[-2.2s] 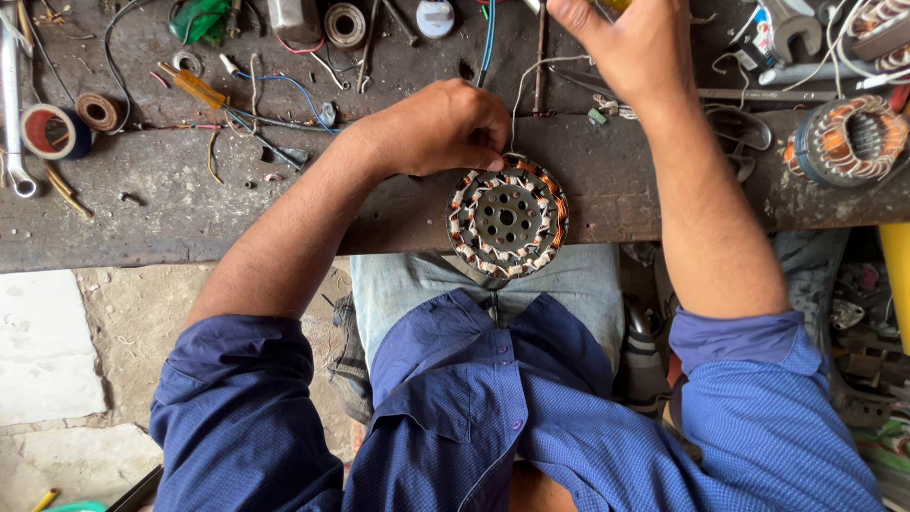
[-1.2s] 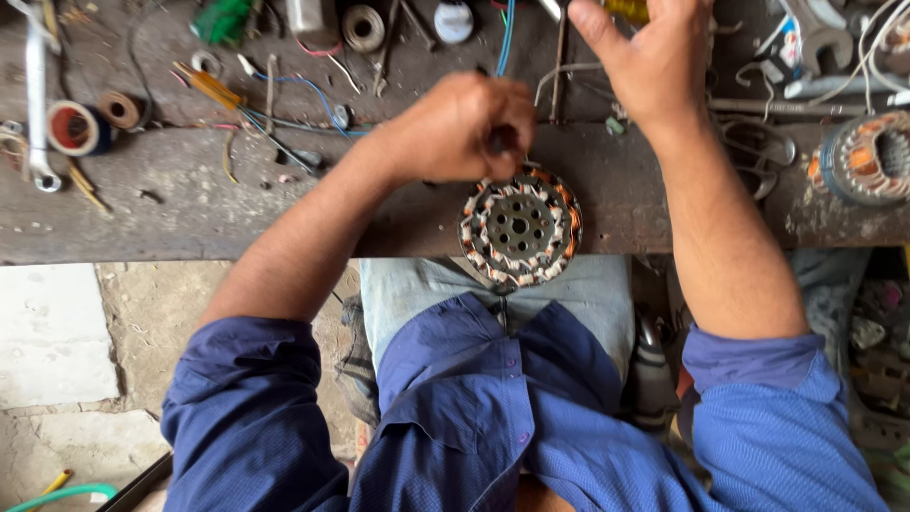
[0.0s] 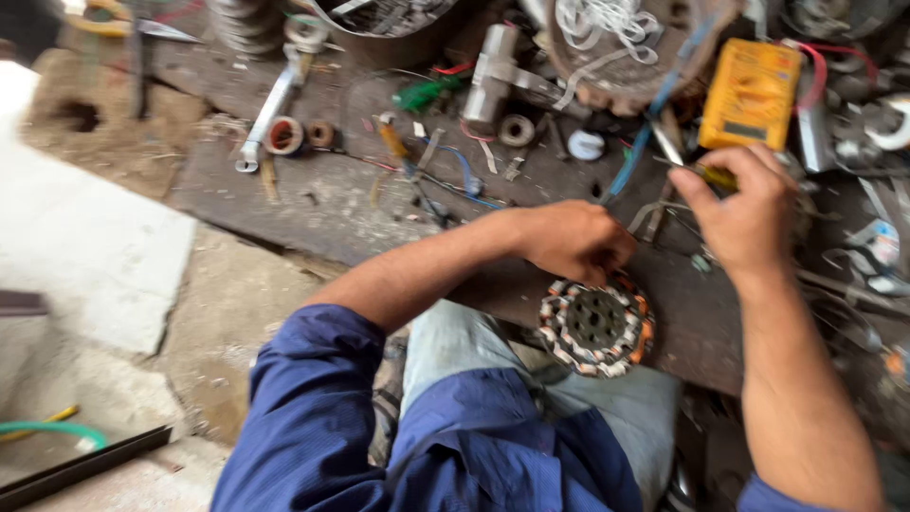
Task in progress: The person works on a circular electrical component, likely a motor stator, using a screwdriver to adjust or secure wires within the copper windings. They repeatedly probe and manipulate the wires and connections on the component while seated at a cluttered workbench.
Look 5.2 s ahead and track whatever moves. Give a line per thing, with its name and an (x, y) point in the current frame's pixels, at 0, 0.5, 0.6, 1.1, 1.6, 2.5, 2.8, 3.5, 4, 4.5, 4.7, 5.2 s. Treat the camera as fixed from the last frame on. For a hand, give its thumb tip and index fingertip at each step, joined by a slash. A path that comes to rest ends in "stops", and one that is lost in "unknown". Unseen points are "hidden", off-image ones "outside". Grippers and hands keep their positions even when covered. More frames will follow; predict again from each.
yellow-handled tester screwdriver: (718, 176) (718, 185) (703, 194) (666, 292) (665, 300) (659, 297) (662, 296) (664, 290) (668, 291) (669, 294) (679, 290) (659, 302)
long blue twin test wire: (638, 145) (643, 160) (631, 177) (620, 193) (622, 195) stops
left hand: (596, 287)/(596, 270) (610, 186)/(612, 168) (601, 196)/(602, 178) (612, 189)/(605, 182) (619, 202)/(605, 190) (618, 213)/(604, 200) (622, 216)/(606, 201) (596, 279)/(594, 251) (596, 281)/(596, 248) (597, 282)/(600, 247) (608, 282)/(603, 248) (605, 281)/(604, 247)
right hand: (678, 178)/(709, 175) (670, 180)/(701, 177) (668, 195)/(698, 180) (672, 296)/(677, 282) (665, 301)/(669, 289) (659, 297)/(663, 288) (661, 295)/(665, 286) (628, 280)/(657, 285) (623, 280)/(654, 288) (629, 277)/(657, 287) (641, 273)/(666, 285) (631, 291)/(654, 283)

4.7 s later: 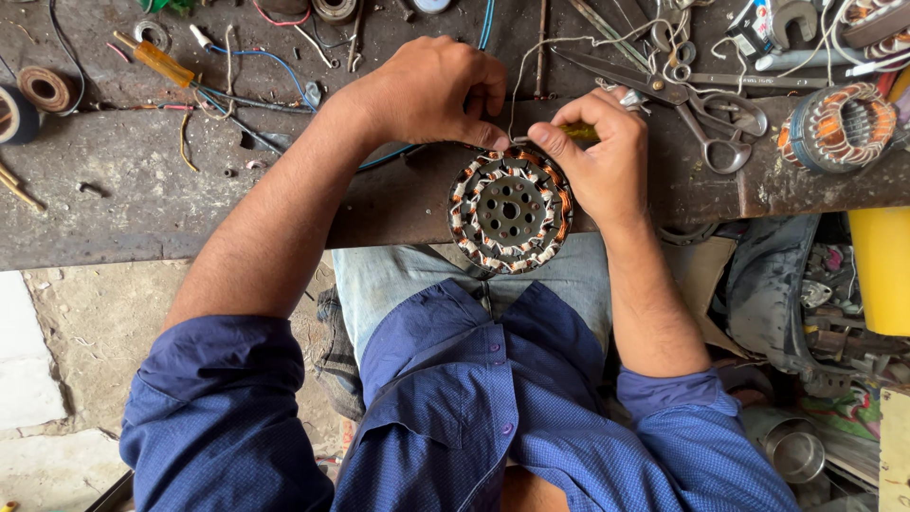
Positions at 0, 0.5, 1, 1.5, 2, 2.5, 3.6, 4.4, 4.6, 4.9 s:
yellow-handled tester screwdriver: (573, 132) (557, 154) (559, 155) (564, 154) (563, 155) (561, 150) outside outside outside outside
long blue twin test wire: (486, 28) (479, 36) (471, 40) (479, 37) (475, 27) (485, 23) outside outside outside outside
left hand: (499, 152)/(481, 113) (496, 152)/(481, 112) (499, 150)/(482, 109) (496, 151)/(481, 108) (492, 146)/(487, 112) (494, 152)/(498, 141) (498, 149)/(485, 148) (476, 140)/(471, 128) (465, 41)/(451, 23) outside
right hand: (529, 129)/(559, 131) (525, 153)/(546, 135) (533, 156)/(554, 142) (534, 157)/(557, 144) (535, 155)/(556, 144) (536, 153)/(556, 140) outside outside outside outside

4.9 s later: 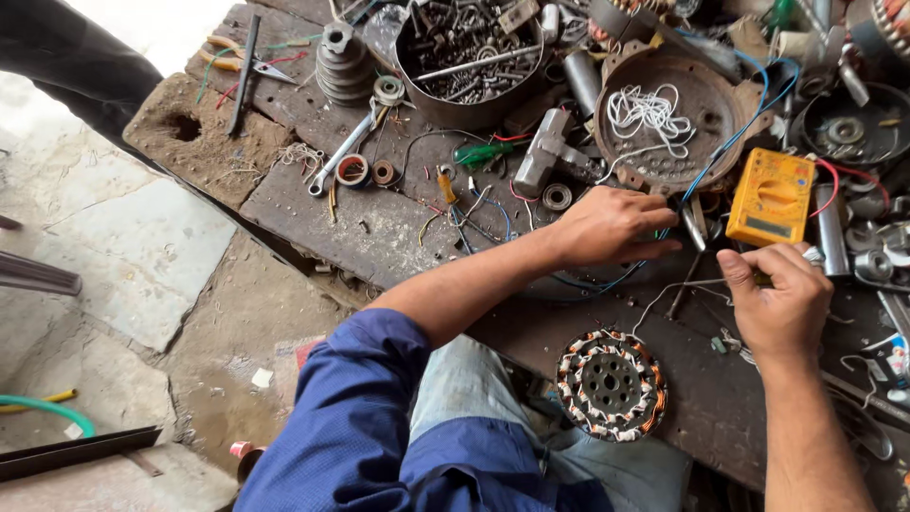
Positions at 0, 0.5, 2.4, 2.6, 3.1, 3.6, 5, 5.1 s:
yellow-handled tester screwdriver: (758, 279) (763, 273) (767, 263) (785, 256) (787, 256) (807, 268) (782, 250) (782, 252)
long blue twin test wire: (694, 185) (689, 232) stops
left hand: (672, 250)/(663, 225) (661, 199)/(636, 190) (611, 142)/(584, 96) (581, 94)/(530, 41) (587, 92)/(545, 40) (574, 104)/(549, 75) (627, 150)/(611, 86) (629, 151)/(614, 91)
right hand: (718, 254)/(741, 271) (731, 254)/(749, 265) (751, 258)/(771, 257) (758, 258)/(777, 259) (764, 255)/(782, 257) (789, 259)/(794, 261) (762, 247)/(771, 249) (763, 246)/(769, 246)

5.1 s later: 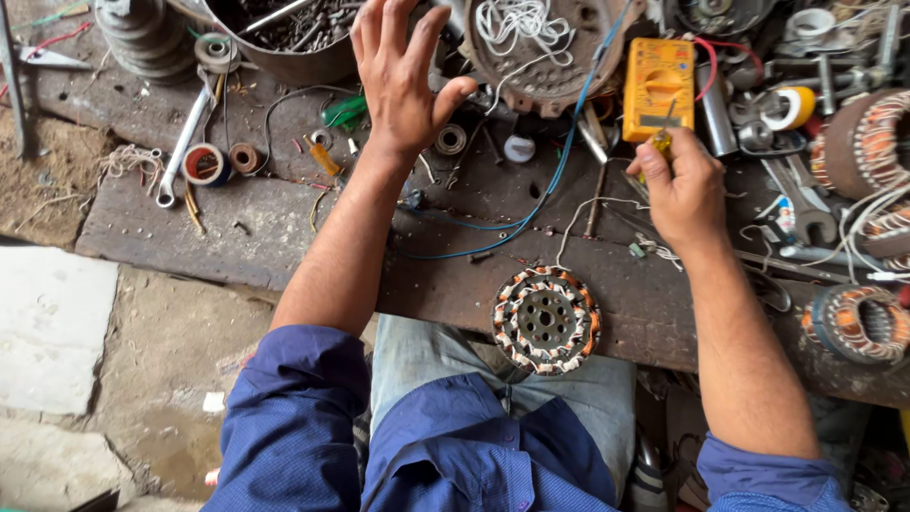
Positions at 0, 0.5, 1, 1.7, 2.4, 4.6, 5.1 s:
yellow-handled tester screwdriver: (660, 142) (645, 136) (630, 142) (630, 150) (624, 162) (619, 257) (598, 299)
left hand: (480, 80)/(443, 6) (477, 82)/(435, 19) (468, 82)/(430, 33) (475, 78)/(435, 49) (512, 107)/(493, 64) unknown
right hand: (641, 142)/(647, 138) (628, 142)/(640, 133) (612, 150)/(636, 142) (611, 156)/(632, 147) (606, 165)/(626, 152) (608, 260)/(621, 254) (590, 291)/(595, 289)

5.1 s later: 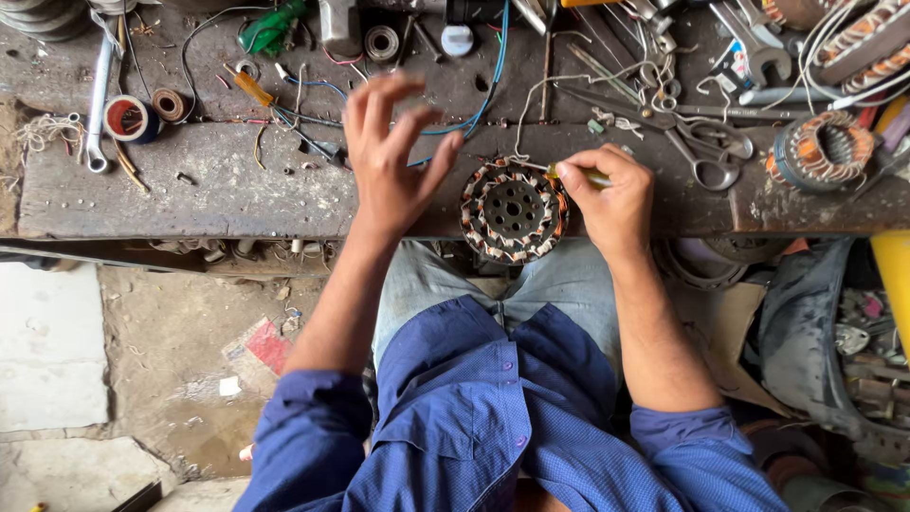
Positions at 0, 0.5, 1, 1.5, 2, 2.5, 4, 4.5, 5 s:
yellow-handled tester screwdriver: (572, 172) (560, 153) (556, 136) (555, 143) (591, 155) (584, 172) (571, 164) stops
long blue twin test wire: (496, 74) (496, 74) (496, 74) (496, 74) (496, 74) (496, 37) (507, 38) stops
left hand: (464, 130)/(439, 108) (505, 240)/(484, 176) (509, 262)/(495, 174) (503, 270)/(498, 178) (506, 218)/(503, 167) (507, 161)/(512, 154) (505, 92)/(497, 81) stops
right hand: (563, 166)/(567, 163) (557, 138)/(559, 142) (544, 130)/(558, 125) (519, 154)/(558, 143) (556, 144)/(583, 155) (552, 166)/(583, 164) (549, 165)/(568, 158) stops

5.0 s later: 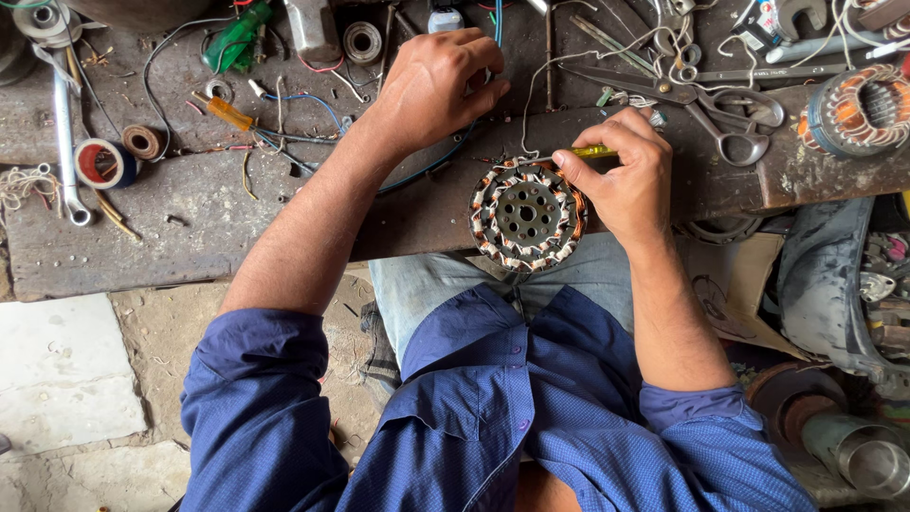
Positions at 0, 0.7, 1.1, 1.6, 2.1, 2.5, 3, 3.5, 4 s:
yellow-handled tester screwdriver: (586, 152) (575, 161) (559, 159) (552, 149) (557, 152) (556, 145) (571, 145) (579, 147) (595, 144)
long blue twin test wire: (499, 28) (499, 30) (496, 74) (492, 67) (494, 67) (489, 51) (488, 0) (484, 10) (481, 19)
left hand: (502, 86)/(489, 74) (506, 104)/(492, 85) (491, 172)/(495, 157) (485, 173)/(491, 159) (489, 171)/(493, 158) (490, 165)/(492, 150) (498, 169)/(499, 159) (490, 183)/(499, 169) (492, 177)/(493, 167)
right hand: (556, 158)/(577, 147) (547, 162)/(572, 154) (535, 168)/(554, 149) (523, 159)/(542, 145) (529, 163)/(549, 148) (529, 154)/(551, 142) (532, 149)/(556, 138) (540, 141)/(562, 138) (555, 136)/(571, 134)

